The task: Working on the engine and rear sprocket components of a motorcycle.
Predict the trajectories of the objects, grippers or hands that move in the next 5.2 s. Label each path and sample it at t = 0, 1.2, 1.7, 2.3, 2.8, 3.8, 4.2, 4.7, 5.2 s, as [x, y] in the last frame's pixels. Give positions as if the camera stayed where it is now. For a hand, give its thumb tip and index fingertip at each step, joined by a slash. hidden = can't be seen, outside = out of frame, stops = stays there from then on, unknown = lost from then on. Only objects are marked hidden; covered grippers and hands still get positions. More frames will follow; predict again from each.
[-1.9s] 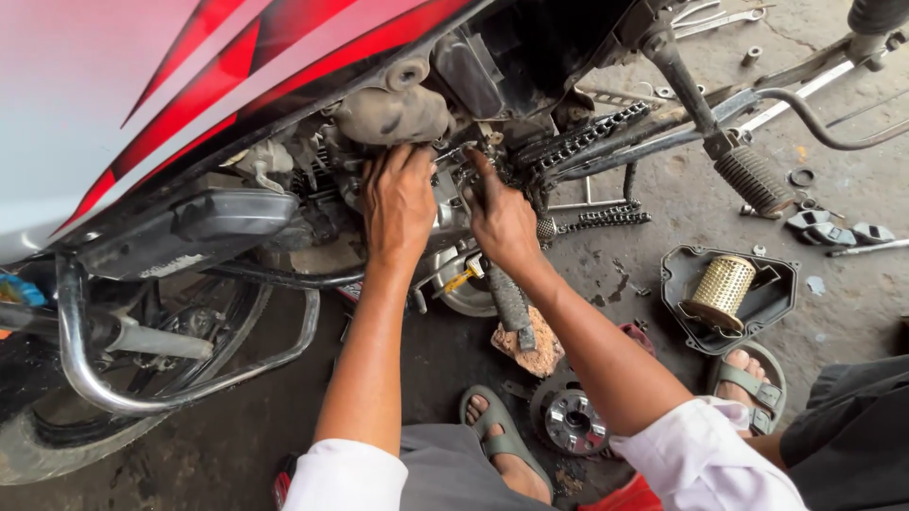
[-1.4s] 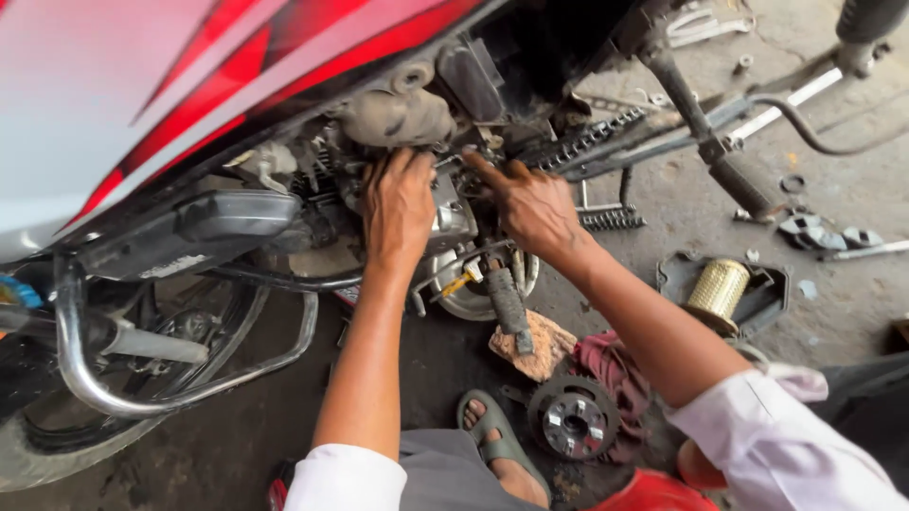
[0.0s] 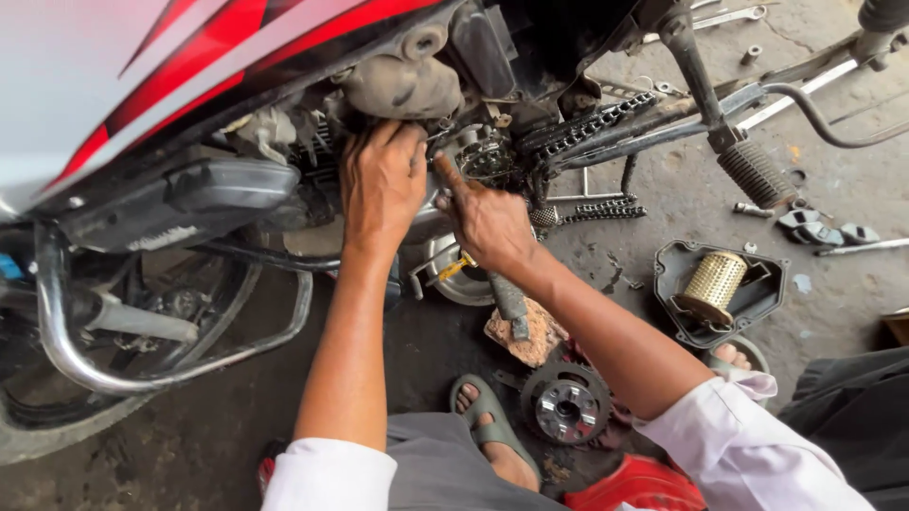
left hand: [423, 145]/[419, 138] [425, 146]/[425, 132] [425, 141]/[423, 129] [427, 142]/[428, 136] [435, 145]/[434, 135] [434, 138]/[433, 130] [436, 141]/[433, 134] [437, 149]/[435, 146] [439, 167]/[434, 181]
right hand: [440, 198]/[441, 149] [486, 162]/[492, 137] [473, 173]/[483, 136] [455, 177]/[481, 123] [484, 169]/[496, 127] [483, 180]/[493, 152] [479, 164]/[488, 125] [516, 184]/[513, 169] [606, 266]/[605, 269]

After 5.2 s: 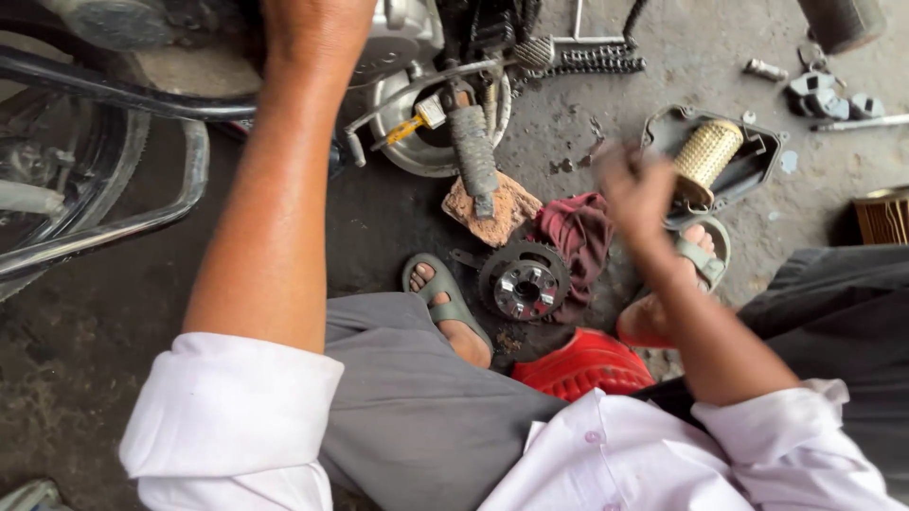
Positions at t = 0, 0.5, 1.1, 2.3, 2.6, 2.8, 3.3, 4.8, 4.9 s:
yellow-handled paintbrush: [422, 118] hidden hidden [509, 188] [610, 160] outside outside outside outside
left hand: outside/[398, 14] outside outside outside outside outside outside outside outside
right hand: [611, 157]/[608, 160] [429, 185]/[413, 154] [449, 172]/[443, 152] [581, 160]/[530, 167] [748, 136]/[662, 140] outside outside outside outside

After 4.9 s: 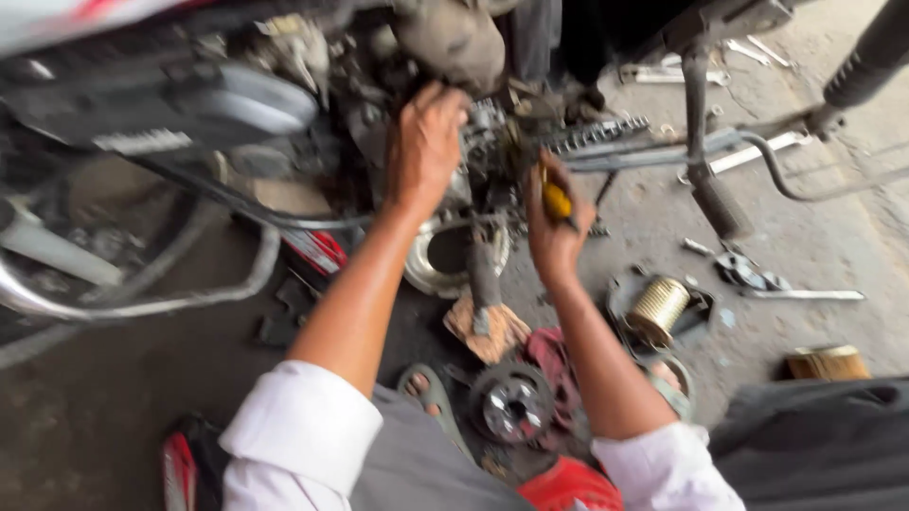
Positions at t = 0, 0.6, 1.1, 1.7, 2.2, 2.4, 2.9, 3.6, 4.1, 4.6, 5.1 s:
yellow-handled paintbrush: [548, 187] [504, 202] [497, 215] [554, 173] [570, 132] [554, 167] [562, 163] [533, 136] [542, 144] [537, 140] [521, 147]
right hand: [530, 173]/[540, 153] [499, 194]/[509, 182] [490, 212]/[491, 184] [545, 165]/[553, 151] [549, 140]/[547, 144] [534, 163]/[543, 151] [543, 152]/[550, 143] [528, 111]/[534, 121] [540, 135]/[543, 139] [528, 141]/[544, 157] [523, 144]/[531, 146]

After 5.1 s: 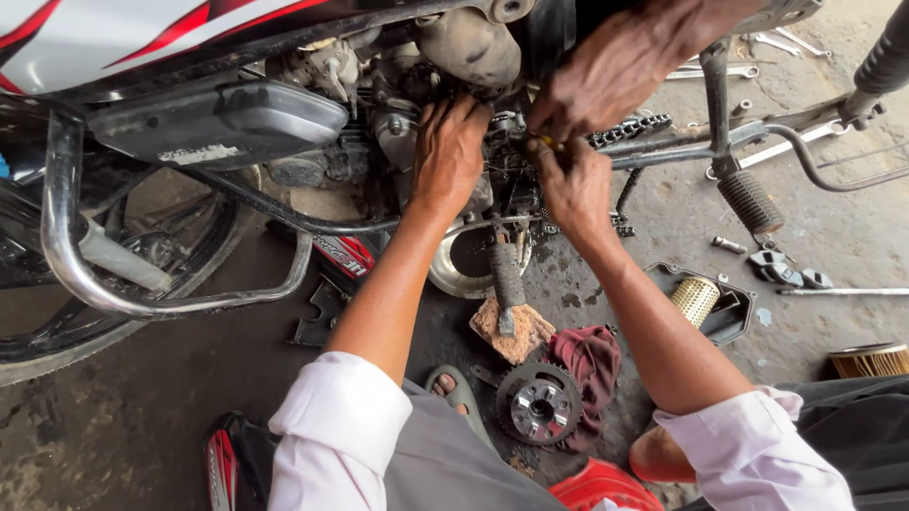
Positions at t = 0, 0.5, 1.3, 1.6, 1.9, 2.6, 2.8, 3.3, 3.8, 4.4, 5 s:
yellow-handled paintbrush: [540, 142] [537, 132] [525, 139] [545, 133] [559, 135] hidden hidden hidden hidden hidden [548, 150]
right hand: [541, 138]/[550, 140] [539, 152]/[543, 145] [511, 156]/[527, 149] [541, 141]/[553, 130] [560, 151]/[564, 153] [553, 161]/[549, 141] [544, 140]/[559, 123] [535, 145]/[555, 133] [544, 167]/[551, 157] [547, 157]/[544, 156] [549, 148]/[553, 144]

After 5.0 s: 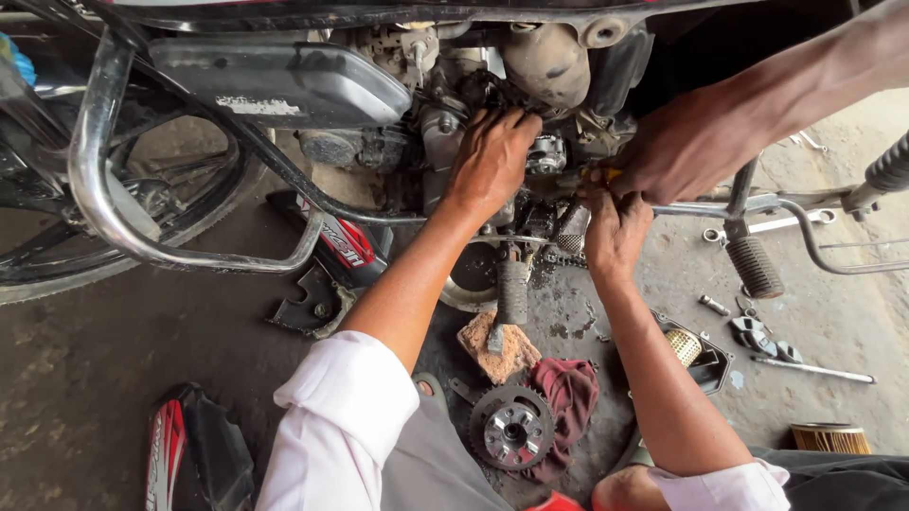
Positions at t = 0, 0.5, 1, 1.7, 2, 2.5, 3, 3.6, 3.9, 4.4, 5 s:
yellow-handled paintbrush: [594, 175] [591, 194] [562, 216] [567, 214] [567, 239] [662, 294] [595, 298] [531, 294] [528, 300] [566, 277] [563, 278]
left hand: [518, 136]/[533, 119] [538, 130]/[539, 125] [547, 138]/[547, 134] [538, 138]/[540, 134] [539, 136]/[539, 135] [544, 137]/[542, 131] [536, 129]/[535, 122] [543, 133]/[547, 129] [546, 132]/[547, 124] [546, 129]/[547, 122] [549, 125]/[552, 119]
right hand: [596, 172]/[598, 170] [590, 182]/[591, 191] [556, 217]/[566, 208] [557, 229]/[555, 214] [557, 251]/[563, 234] [669, 295]/[663, 296] [595, 293]/[597, 298] [548, 295]/[543, 293] [537, 312]/[536, 305] [576, 270]/[574, 265] [561, 277]/[559, 273]

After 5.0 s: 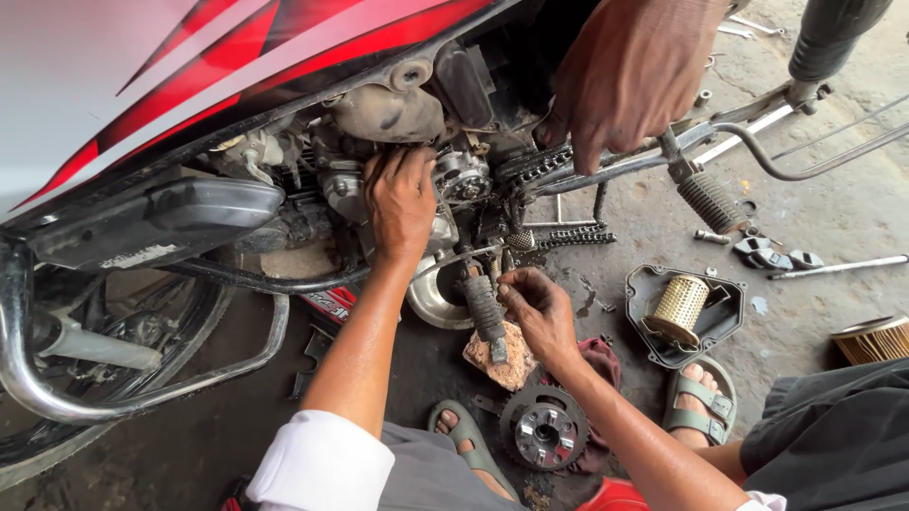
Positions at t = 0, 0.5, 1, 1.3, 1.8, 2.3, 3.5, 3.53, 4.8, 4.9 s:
left hand: [429, 161]/[429, 154] [429, 158]/[428, 152] [428, 158]/[428, 152] [428, 158]/[428, 152] [426, 157]/[427, 153] [426, 159]/[427, 154] [429, 167]/[427, 161] [430, 168]/[427, 161] [321, 248]/[323, 231] [322, 260]/[320, 258]
right hand: [503, 289]/[502, 284] [509, 296]/[506, 293] [511, 297]/[508, 293] [512, 297]/[510, 293] [514, 299]/[512, 293] [514, 301]/[512, 296] [457, 199]/[466, 155] [452, 195]/[465, 151] [378, 204]/[358, 186] [383, 205]/[358, 189]

